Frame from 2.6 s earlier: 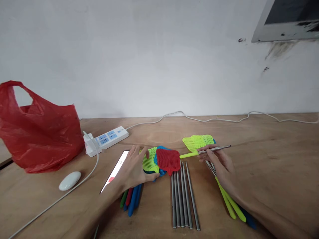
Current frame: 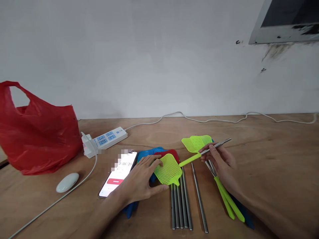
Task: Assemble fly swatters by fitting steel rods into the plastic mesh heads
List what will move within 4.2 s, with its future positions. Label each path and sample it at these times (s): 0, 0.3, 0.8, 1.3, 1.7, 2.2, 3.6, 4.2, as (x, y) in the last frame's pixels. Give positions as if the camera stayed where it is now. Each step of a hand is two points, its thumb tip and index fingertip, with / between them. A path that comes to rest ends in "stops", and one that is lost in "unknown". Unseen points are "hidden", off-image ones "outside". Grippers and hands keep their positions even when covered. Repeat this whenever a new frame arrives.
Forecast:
lime green mesh swatter head: (167, 170) (166, 170) (165, 170) (164, 169) (163, 165) (164, 164) (162, 165) (179, 141)
steel rod with lime green handle: (204, 153) (215, 170) (209, 165) (204, 160) (213, 188) (214, 205) (210, 206) (210, 189)
left hand: (168, 188)/(165, 168) (163, 186)/(161, 172) (165, 188)/(160, 175) (163, 186)/(159, 175) (162, 181)/(158, 170) (166, 179)/(159, 168) (159, 161)/(163, 152) (154, 156)/(156, 148)
right hand: (210, 146)/(204, 149) (207, 145)/(200, 150) (207, 148)/(202, 153) (209, 148)/(203, 153) (188, 164)/(184, 164) (184, 191)/(180, 196) (181, 186)/(176, 192) (191, 163)/(192, 162)

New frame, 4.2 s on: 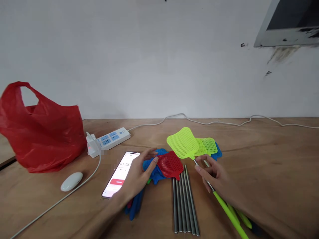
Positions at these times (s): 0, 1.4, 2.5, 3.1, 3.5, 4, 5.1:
lime green mesh swatter head: (183, 143) (195, 146) (195, 149) stops
red plastic handle: (130, 203) (130, 203) (130, 203) (145, 192) (152, 185) (158, 176) (161, 179)
steel rod: (192, 200) (192, 200) (192, 200) (192, 200) (192, 200) (193, 200) (203, 194)
left hand: (157, 157)/(159, 149) (147, 157)/(143, 164) (151, 156)/(142, 170) (148, 166)/(141, 187) (162, 177)/(160, 183) (168, 181)/(171, 167) (173, 182)/(169, 179)
right hand: (195, 165)/(196, 164) (203, 167)/(200, 169) (200, 169)/(199, 174) (198, 173)/(196, 179) (197, 175)/(195, 179) (194, 192)/(192, 193) (199, 184)/(204, 188)

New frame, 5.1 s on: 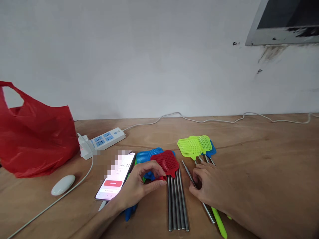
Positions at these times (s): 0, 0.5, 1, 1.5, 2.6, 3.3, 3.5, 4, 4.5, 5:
red plastic handle: (156, 179) (156, 178) (154, 179) (155, 181) (167, 192) (200, 176) (192, 179) (201, 178) (203, 182) (213, 194)
steel rod: (197, 191) (200, 163) (192, 167) (190, 166) (189, 168) (215, 153) (208, 156) (215, 157) (207, 152) (200, 157)
left hand: (167, 181)/(163, 178) (166, 174)/(169, 175) (166, 174)/(166, 179) (166, 178)/(165, 181) (165, 175)/(171, 178) (164, 179)/(163, 173) (163, 179)/(163, 169) (164, 177)/(159, 167) (163, 180)/(155, 170) (162, 184)/(154, 169)
right hand: (194, 182)/(199, 186) (198, 159)/(197, 163) (196, 159)/(195, 163) (196, 163)/(192, 163) (192, 162)/(189, 164) (218, 146)/(212, 149) (211, 148)/(207, 154) (218, 150)/(211, 153) (205, 153)/(199, 157) (197, 154)/(193, 162)

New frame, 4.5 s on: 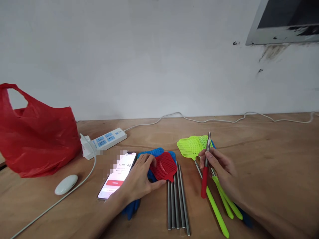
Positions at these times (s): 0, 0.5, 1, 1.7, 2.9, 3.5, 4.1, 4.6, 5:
red mesh swatter head: (163, 166) (163, 168) (161, 162) (160, 160) (161, 162) (179, 141) (194, 138) (195, 149) (189, 150)
red plastic handle: (204, 182) (213, 193) (238, 210) (235, 208) (235, 218) (220, 214) (210, 207) (209, 211) (208, 215)
steel rod: (207, 151) (200, 157) (194, 183) (194, 182) (196, 187) (199, 175) (201, 172) (202, 175) (198, 177)
left hand: (164, 180)/(156, 170) (163, 184)/(155, 169) (164, 175)/(155, 159) (156, 159)/(154, 153) (157, 159)/(159, 152) (151, 154)/(151, 152) (150, 162)/(145, 170) (150, 163)/(144, 173) (150, 163)/(143, 174)
right hand: (206, 153)/(199, 157) (198, 154)/(193, 162) (188, 182)/(181, 184) (188, 180)/(182, 178) (183, 182)/(180, 180) (190, 164)/(189, 166) (195, 162)/(194, 166) (199, 167)/(198, 170) (195, 169)/(194, 173)

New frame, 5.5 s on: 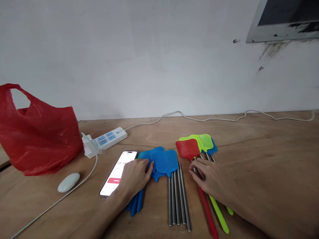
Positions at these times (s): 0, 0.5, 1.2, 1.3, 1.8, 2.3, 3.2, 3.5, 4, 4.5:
steel rod: (185, 197) (185, 197) (188, 196) (192, 196) (196, 190) (196, 167) (192, 165) (190, 172) (222, 152) (218, 159)
blue plastic handle: (140, 200) (146, 198) (154, 181) (154, 183) (157, 176) (161, 183) (162, 182) (163, 183) (192, 168) (191, 173)
left hand: (152, 161)/(146, 173) (157, 162)/(146, 177) (160, 176)/(157, 182) (159, 177)/(158, 183) (166, 176)/(165, 172) (168, 183)/(170, 183) (171, 184)/(171, 183) (172, 186)/(173, 184) (165, 174)/(167, 165) (163, 182)/(162, 174)
right hand: (193, 170)/(192, 173) (189, 191)/(189, 193) (187, 190)/(190, 194) (187, 187)/(191, 192) (194, 183)/(191, 179) (193, 161)/(196, 150) (193, 162)/(187, 164) (186, 174)/(178, 174) (220, 146)/(212, 155) (211, 159)/(205, 165)

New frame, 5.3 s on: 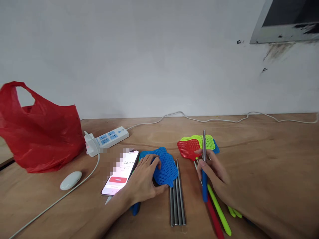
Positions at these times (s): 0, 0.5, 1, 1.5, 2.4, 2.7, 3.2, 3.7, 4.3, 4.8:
steel rod: (204, 152) (190, 174) (188, 181) (190, 181) (200, 163) (202, 164) (201, 165) (201, 172) stops
blue mesh swatter head: (165, 170) (159, 159) (158, 158) (160, 159) (188, 134) (192, 131) (188, 134) (189, 147) stops
blue plastic handle: (204, 185) (230, 206) (229, 209) (231, 213) (217, 207) (219, 205) (220, 205) (217, 210) stops
left hand: (165, 186)/(160, 173) (166, 170)/(157, 154) (166, 171)/(157, 153) (159, 160)/(154, 145) (153, 154)/(154, 149) (152, 153)/(155, 149) (156, 161)/(154, 162) (144, 175)/(142, 172) (144, 184)/(138, 179) (139, 196)/(140, 177)
right hand: (200, 159)/(194, 156) (189, 174)/(179, 166) (187, 183)/(178, 175) (186, 183)/(177, 183) (195, 161)/(192, 163) (197, 160)/(191, 160) (195, 162)/(195, 163) (200, 169)/(196, 168) (199, 169)/(195, 170) (196, 168)/(194, 172)

